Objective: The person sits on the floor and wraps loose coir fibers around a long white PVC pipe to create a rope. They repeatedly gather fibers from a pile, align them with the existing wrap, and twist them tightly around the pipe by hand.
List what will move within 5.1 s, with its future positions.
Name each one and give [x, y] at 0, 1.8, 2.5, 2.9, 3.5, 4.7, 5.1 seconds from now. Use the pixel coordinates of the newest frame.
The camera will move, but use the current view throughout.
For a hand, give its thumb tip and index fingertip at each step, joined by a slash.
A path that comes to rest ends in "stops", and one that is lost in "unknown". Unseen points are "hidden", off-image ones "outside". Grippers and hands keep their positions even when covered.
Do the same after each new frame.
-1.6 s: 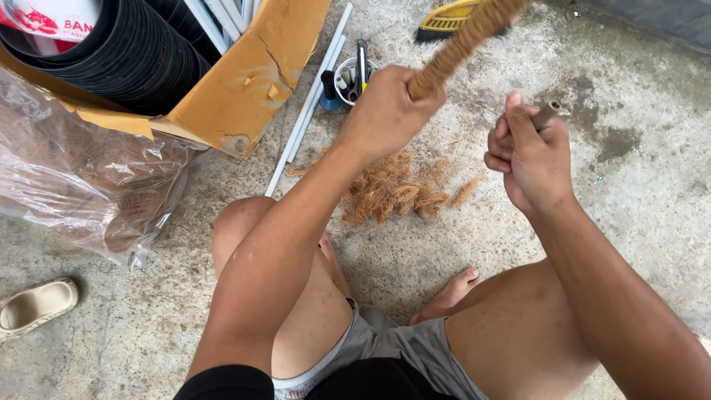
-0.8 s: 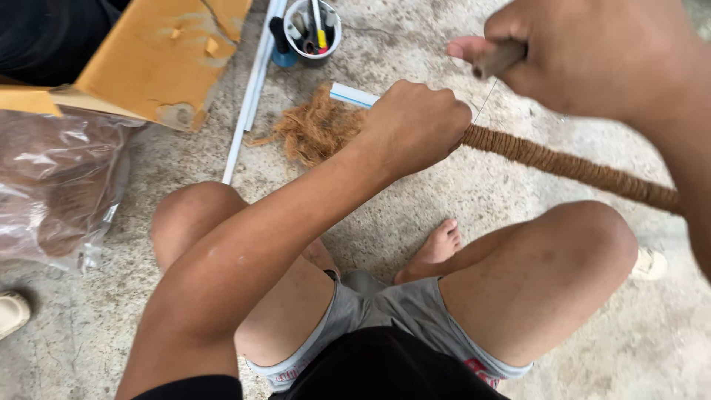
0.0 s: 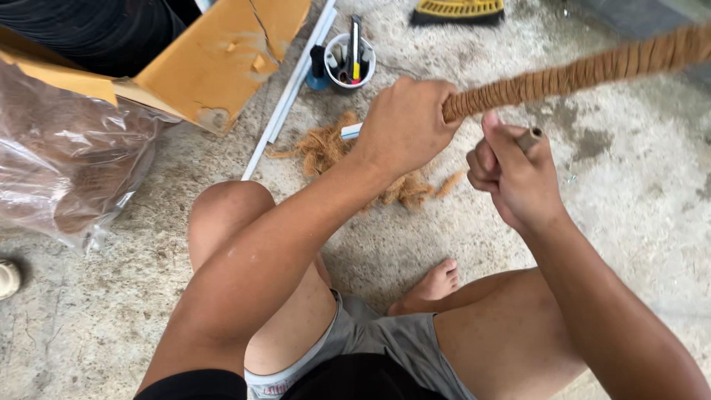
coir-wrapped white PVC pipe: [528, 87] [552, 218] [503, 14] [541, 11] outside [565, 154] [550, 62]
small brown thread spool tube: [527, 140] [543, 70] [547, 124] [553, 109] [513, 137] [544, 127] [556, 125]
left hand: [464, 113]/[451, 114] [473, 174]/[463, 176] [464, 47]/[460, 44] [462, 58]/[436, 72] [451, 39]/[440, 54] [502, 162]/[473, 171] [491, 112]/[470, 131]
right hand: [494, 120]/[500, 168] [513, 80]/[531, 88] [510, 94]/[513, 153] [523, 78]/[518, 131] [486, 108]/[492, 155] [516, 121]/[501, 137] [522, 107]/[506, 120]

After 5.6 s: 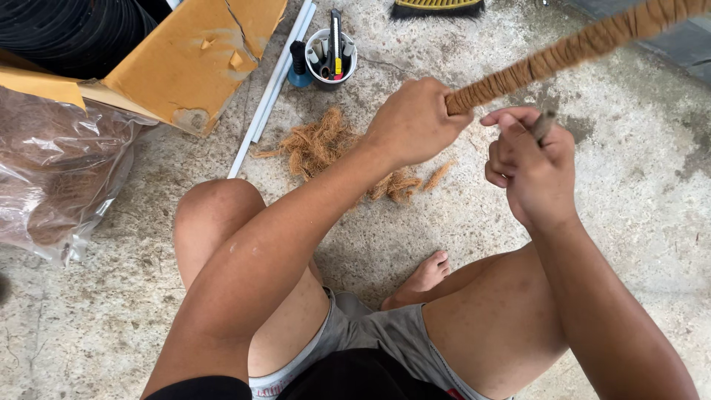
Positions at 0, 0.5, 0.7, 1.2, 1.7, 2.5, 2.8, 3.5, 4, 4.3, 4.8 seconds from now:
coir-wrapped white PVC pipe: [528, 71] [476, 40] [470, 27] [493, 166] [542, 251] [520, 19] outside [536, 44] [538, 221] [531, 263] [479, 43]
small brown thread spool tube: [541, 127] [584, 132] [517, 203] [479, 127] [522, 130] [525, 104] [543, 69] [441, 169] [499, 140] [505, 170] [474, 116]
left hand: [469, 115]/[447, 134] [467, 88]/[440, 115] [458, 71]/[438, 100] [459, 153]/[454, 152] [467, 198]/[454, 192] [446, 71]/[425, 83] [445, 68]/[424, 91] [451, 85]/[437, 91] [454, 186]/[447, 191] [459, 211]/[444, 210] [419, 94]/[467, 145]
right hand: [509, 118]/[493, 126] [559, 106]/[552, 156] [486, 168]/[511, 213] [482, 130]/[510, 131] [486, 137]/[535, 166] [491, 87]/[509, 137] [505, 57]/[503, 107] [435, 148]/[456, 172] [486, 158]/[519, 160] [472, 183]/[507, 206] [456, 120]/[462, 136]

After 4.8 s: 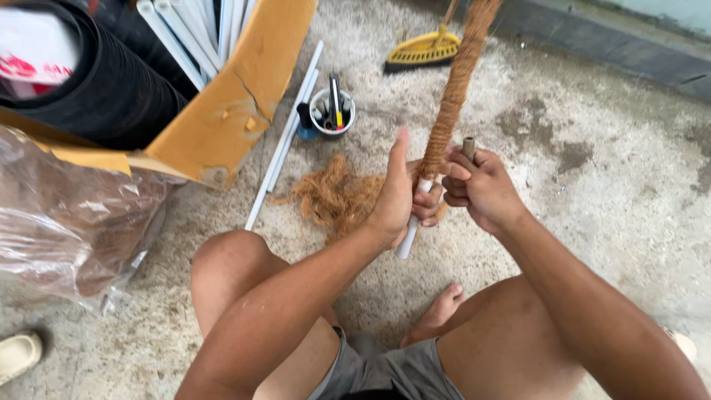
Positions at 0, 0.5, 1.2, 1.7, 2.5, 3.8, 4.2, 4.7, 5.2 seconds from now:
coir-wrapped white PVC pipe: [455, 94] [467, 60] [542, 93] [454, 141] [496, 138] [562, 190] [487, 170] [505, 114] [497, 102]
small brown thread spool tube: [468, 151] [472, 151] [476, 123] [467, 132] [452, 145] [446, 165] [473, 151] [423, 160] [438, 179]
left hand: [410, 142]/[461, 179] [426, 128]/[429, 126] [447, 148]/[448, 145] [432, 146]/[441, 135] [445, 154]/[445, 131] unknown
right hand: [452, 156]/[458, 170] [451, 142]/[456, 165] [454, 117]/[479, 133] [477, 132]/[474, 135] [461, 144]/[465, 153] [456, 162]/[455, 169] [469, 175]/[473, 174] [492, 113]/[497, 112] [491, 105]/[492, 111]

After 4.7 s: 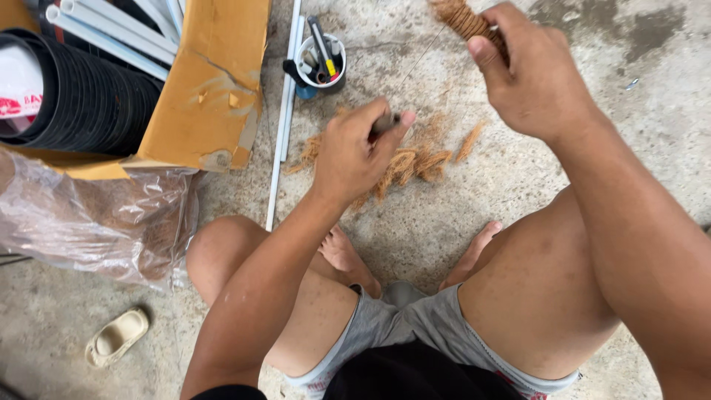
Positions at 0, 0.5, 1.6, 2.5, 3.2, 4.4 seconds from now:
coir-wrapped white PVC pipe: [483, 36] [478, 17] outside [457, 110] [447, 154] [472, 158]
small brown thread spool tube: [382, 126] [390, 152] [358, 131] [441, 81] [479, 85] [530, 145]
left hand: [410, 118]/[380, 141] [423, 131]/[387, 170] [391, 115]/[372, 162] [453, 88]/[439, 100] [472, 97]/[460, 57] [481, 167]/[472, 171]
right hand: [461, 40]/[476, 34] [467, 25]/[474, 31] [449, 19]/[454, 6] [479, 91]/[491, 85] [493, 88]/[472, 95] [522, 143]/[518, 153]

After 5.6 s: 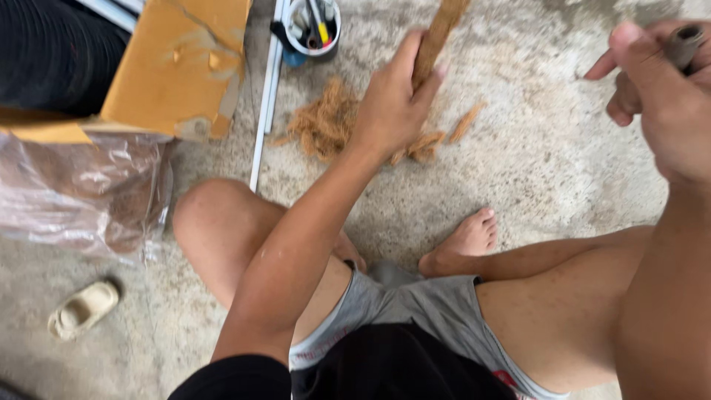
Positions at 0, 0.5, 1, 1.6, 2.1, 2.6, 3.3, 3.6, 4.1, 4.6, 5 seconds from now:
coir-wrapped white PVC pipe: [433, 39] hidden hidden [554, 58] [522, 63] [474, 20] outside outside outside outside outside
small brown thread spool tube: [681, 48] hidden hidden hidden hidden outside [389, 8] outside outside outside [491, 0]
clump of loose coir fibers: [331, 117] [331, 117] [331, 117] [360, 116] [374, 76] [375, 44] outside outside outside outside outside
left hand: [442, 72]/[431, 47] [396, 67]/[389, 79] [354, 119]/[341, 108] [346, 119]/[343, 123] [329, 53]/[325, 58] outside outside [238, 10]/outside [228, 62]/[235, 57] [351, 128]/[316, 64] [402, 68]/[414, 69]
right hand: [630, 34]/[618, 79] [503, 57]/[505, 82] unknown

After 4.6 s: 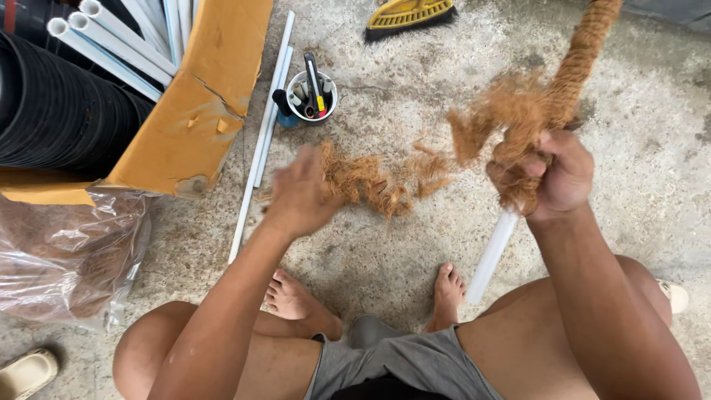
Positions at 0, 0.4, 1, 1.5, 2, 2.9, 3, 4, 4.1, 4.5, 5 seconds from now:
coir-wrapped white PVC pipe: [569, 83] [472, 77] [501, 91] [438, 94] [468, 80] [440, 81] [445, 81] [440, 93] [441, 89] [419, 94] [427, 94]
small brown thread spool tube: [505, 113] [489, 122] [502, 134] [442, 147] [484, 112] [467, 127] [469, 123] [457, 122] [456, 122] [434, 132] [440, 126]
clump of loose coir fibers: [500, 111] [417, 130] [351, 133] [373, 135] [343, 123] [339, 121] [338, 119] [374, 142] [371, 137] [369, 132] [374, 131]
left hand: [349, 198]/[317, 139] [408, 158]/[413, 156] [357, 133]/[376, 134] [382, 133]/[377, 162] [345, 116]/[366, 109] [345, 119]/[350, 126] [345, 118]/[350, 123] [381, 141]/[379, 157] [379, 138]/[365, 167] [374, 131]/[367, 167] [371, 125]/[366, 132]
right hand: [546, 135]/[530, 131] [450, 135]/[459, 128] [451, 133]/[463, 141] [402, 146]/[412, 160] [432, 120]/[447, 108] [418, 136]/[425, 128] [418, 135]/[424, 130] [396, 135]/[403, 131] [401, 131]/[408, 129] [384, 144]/[388, 140] [388, 137]/[392, 127]

